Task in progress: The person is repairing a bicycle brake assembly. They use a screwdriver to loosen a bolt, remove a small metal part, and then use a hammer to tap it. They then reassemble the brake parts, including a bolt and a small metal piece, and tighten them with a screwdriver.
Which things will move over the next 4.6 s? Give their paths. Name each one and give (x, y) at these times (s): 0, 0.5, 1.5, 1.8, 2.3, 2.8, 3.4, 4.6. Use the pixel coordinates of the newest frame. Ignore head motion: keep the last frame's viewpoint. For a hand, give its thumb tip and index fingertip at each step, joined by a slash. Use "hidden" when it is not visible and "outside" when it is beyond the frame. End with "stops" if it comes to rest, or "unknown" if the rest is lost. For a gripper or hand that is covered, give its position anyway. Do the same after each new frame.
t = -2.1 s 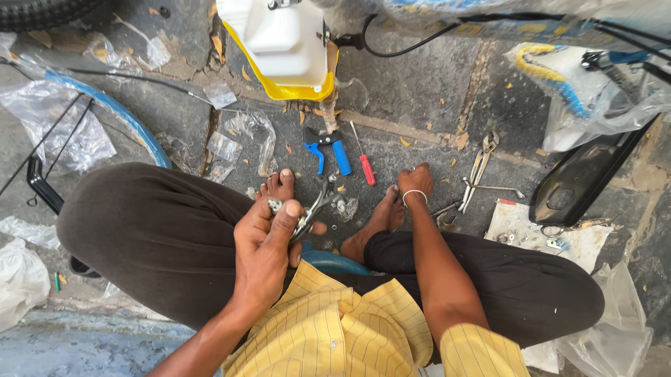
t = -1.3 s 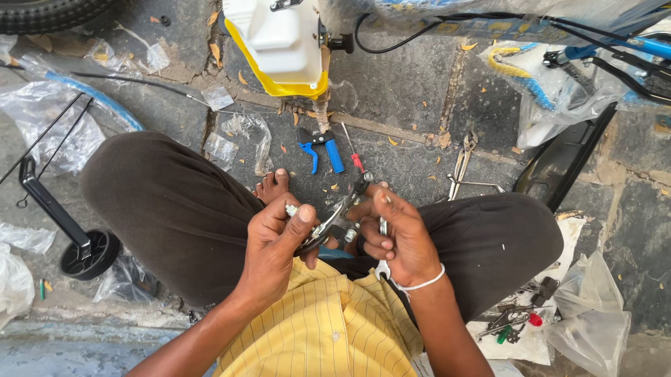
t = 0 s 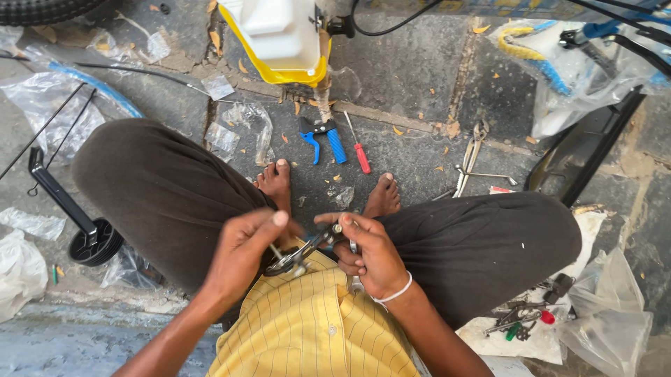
black bicycle brake caliper: (304, 250) (312, 267) (338, 270) (335, 267) stops
small silver open-end wrench: (354, 257) (352, 246) (375, 273) (375, 261) hidden hidden hidden (369, 207)
left hand: (276, 214)/(290, 233) (316, 230)/(325, 237) (335, 225)/(338, 241) (334, 223)/(351, 226) stops
right hand: (344, 217)/(318, 222) (334, 240)/(332, 237) (353, 252)/(360, 242) (359, 241)/(364, 231) (352, 241)/(363, 232) (351, 245)/(362, 231) (352, 242)/(361, 237) (380, 236)/(368, 228)

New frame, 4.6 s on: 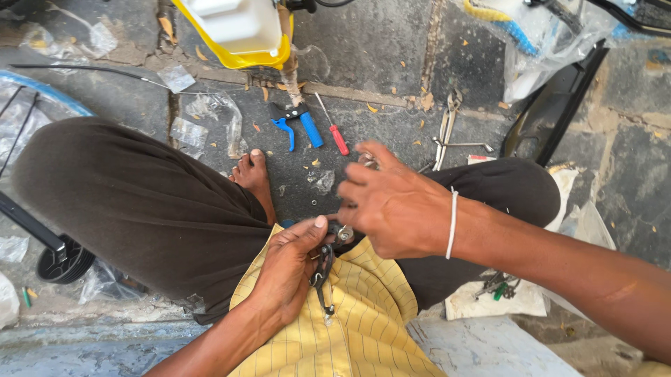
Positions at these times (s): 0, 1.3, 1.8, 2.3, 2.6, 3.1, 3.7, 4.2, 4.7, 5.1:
small silver open-end wrench: (355, 201) (369, 244) (359, 230) (363, 222) (356, 243) (352, 230) (381, 229) (356, 234) (379, 240) (355, 230)
left hand: (321, 221)/(338, 221) (323, 222)/(341, 226) (323, 226)/(339, 227) (327, 224)/(342, 231) (322, 223)/(338, 224) (324, 222)/(337, 231) (332, 223)/(349, 231) (334, 226)/(347, 236) stops
right hand: (369, 230)/(357, 222) (371, 256)/(362, 242) (384, 231)/(364, 220) (392, 231)/(369, 221) (371, 255)/(366, 250) (376, 230)/(366, 219) (402, 232)/(391, 222) (385, 234)/(374, 222) (390, 240)/(391, 234) (374, 229)/(376, 219)

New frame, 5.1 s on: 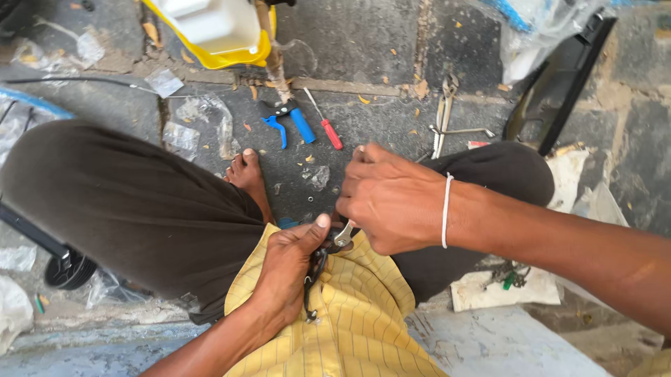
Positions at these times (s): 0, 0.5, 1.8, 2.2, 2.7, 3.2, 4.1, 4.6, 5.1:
black bicycle brake caliper: (317, 265) (325, 262) (284, 242) (279, 293) (296, 275) (316, 268) (313, 258) (313, 254) (318, 252)
small silver open-end wrench: (347, 227) (385, 234) (402, 210) (331, 216) (349, 215) (341, 259) (323, 241) (329, 237) (337, 231)
left hand: (326, 221)/(344, 235) (332, 220)/(349, 233) (269, 198)/(296, 208) (218, 224)/(239, 215) (307, 231)/(324, 255) (323, 223)/(336, 247) (299, 215)/(322, 225) (298, 216)/(324, 220) (299, 214)/(320, 224)
right hand: (366, 226)/(369, 216) (391, 239)/(398, 235) (381, 211)/(388, 216) (318, 230)/(325, 251) (351, 234)/(340, 238) (350, 269)/(351, 271) (323, 244)/(326, 235) (322, 250)/(331, 238) (332, 238)/(334, 228)

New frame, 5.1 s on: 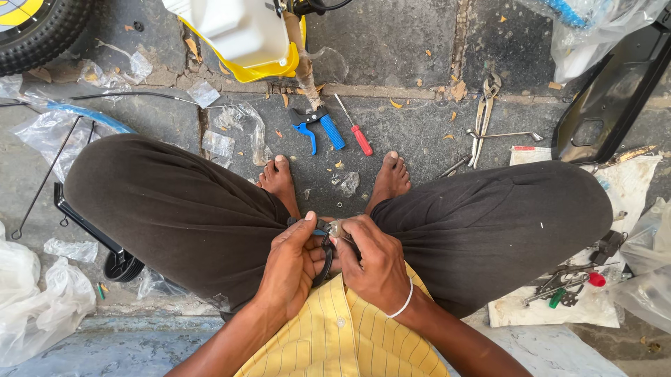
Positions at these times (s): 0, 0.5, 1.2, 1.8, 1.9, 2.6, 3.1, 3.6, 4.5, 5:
small silver open-end wrench: (343, 232) (345, 241) (379, 207) (342, 224) (336, 227) (333, 229) (331, 230) (350, 237) (350, 233) (339, 233)
left hand: (308, 214)/(329, 225) (310, 214)/(335, 222) (307, 217)/(334, 223) (306, 216)/(330, 231) (305, 216)/(329, 228) (307, 217)/(328, 229) (304, 215)/(331, 224) (309, 218)/(335, 224) (314, 219)/(338, 227) (322, 216)/(341, 234)
right hand: (338, 239)/(339, 229) (340, 246)/(342, 237) (367, 215)/(376, 205) (336, 237)/(335, 221) (361, 234)/(337, 221) (343, 229)/(338, 212) (357, 224)/(339, 217) (372, 229)/(358, 221) (360, 234)/(359, 228) (348, 235)/(352, 226)

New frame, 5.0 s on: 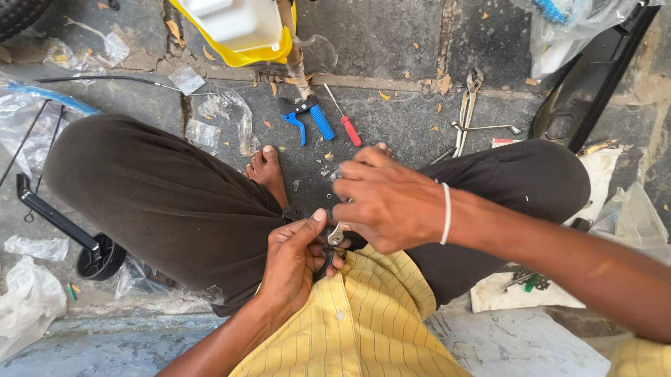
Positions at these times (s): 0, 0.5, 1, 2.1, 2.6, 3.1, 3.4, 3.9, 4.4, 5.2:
black bicycle brake caliper: (327, 253) (324, 251) (326, 248) (328, 249) (324, 248) (328, 250) (326, 250) (320, 234) (312, 191) (359, 241)
small silver open-end wrench: (339, 229) (338, 224) (361, 224) (349, 226) (342, 239) (347, 224) (348, 232) (380, 125) (409, 140) (409, 140)
left hand: (319, 213)/(339, 231) (313, 213)/(332, 227) (315, 212)/(334, 225) (316, 212)/(335, 222) (310, 214)/(328, 222) (317, 216)/(335, 225) (315, 215)/(334, 223) (318, 267)/(323, 249) (294, 174)/(289, 157) (344, 258)/(342, 215)
right hand: (348, 231)/(352, 222) (347, 228)/(349, 217) (361, 231)/(367, 224) (353, 231)/(360, 221) (342, 240)/(349, 242) (347, 233)/(356, 215) (344, 239)/(358, 230) (368, 135)/(379, 115) (330, 212)/(322, 193) (371, 218)/(358, 231)

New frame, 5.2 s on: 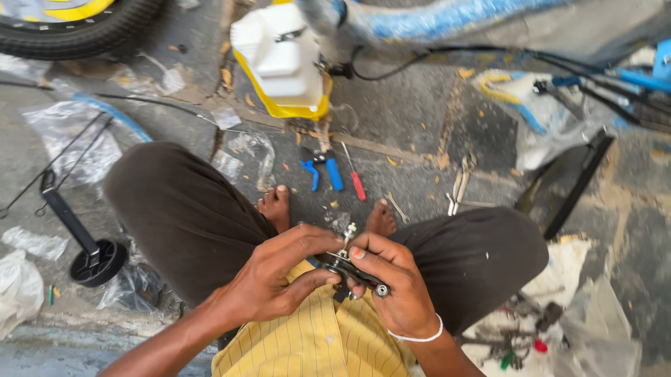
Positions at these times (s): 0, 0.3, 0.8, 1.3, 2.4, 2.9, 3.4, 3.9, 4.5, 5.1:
black bicycle brake caliper: (347, 268) (342, 266) (339, 269) (343, 281) (351, 296) (351, 290) (350, 286) (352, 286) (348, 292) (349, 294)
left hand: (334, 280)/(337, 243) (336, 277)/(340, 250) (317, 263)/(333, 258) (313, 273)/(337, 269) (325, 297)/(347, 282) (335, 299)/(351, 279) (346, 306)/(350, 280) (341, 301)/(352, 280) (339, 306)/(348, 282) (350, 317)/(347, 291)
right hand: (359, 250)/(347, 260) (363, 260)/(353, 264) (357, 259)/(349, 263) (365, 278)/(358, 282) (378, 288)/(366, 287) (372, 283)/(365, 285) (374, 282)/(366, 274) (382, 277)/(371, 269) (379, 280)/(365, 281) (379, 282)/(368, 282)

